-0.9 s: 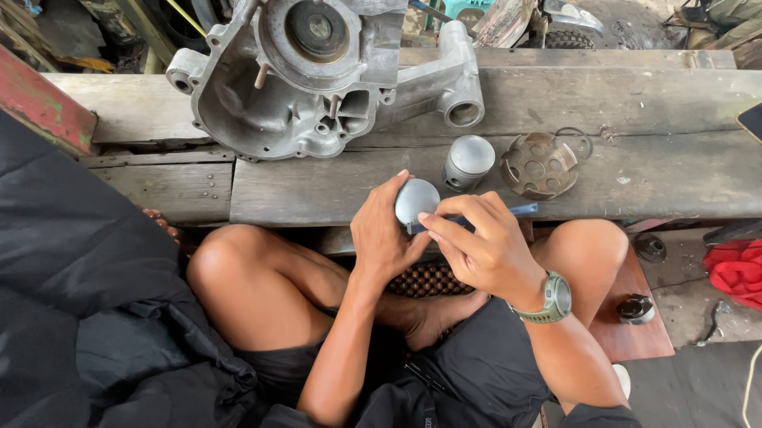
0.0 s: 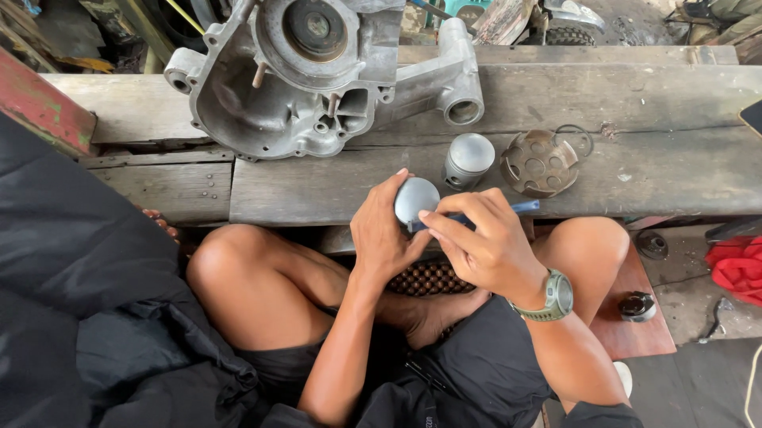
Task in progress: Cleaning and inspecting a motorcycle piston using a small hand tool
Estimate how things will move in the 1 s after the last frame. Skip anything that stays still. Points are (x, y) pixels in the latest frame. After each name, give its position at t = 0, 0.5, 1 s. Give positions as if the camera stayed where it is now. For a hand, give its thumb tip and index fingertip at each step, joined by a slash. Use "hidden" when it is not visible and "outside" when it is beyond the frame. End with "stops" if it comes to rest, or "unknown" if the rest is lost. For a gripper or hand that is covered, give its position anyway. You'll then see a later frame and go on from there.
small blue hand tool: (473, 216) (477, 213) (490, 205)
right hand: (434, 224)/(421, 219) (437, 221)/(424, 216) (447, 209)/(434, 201)

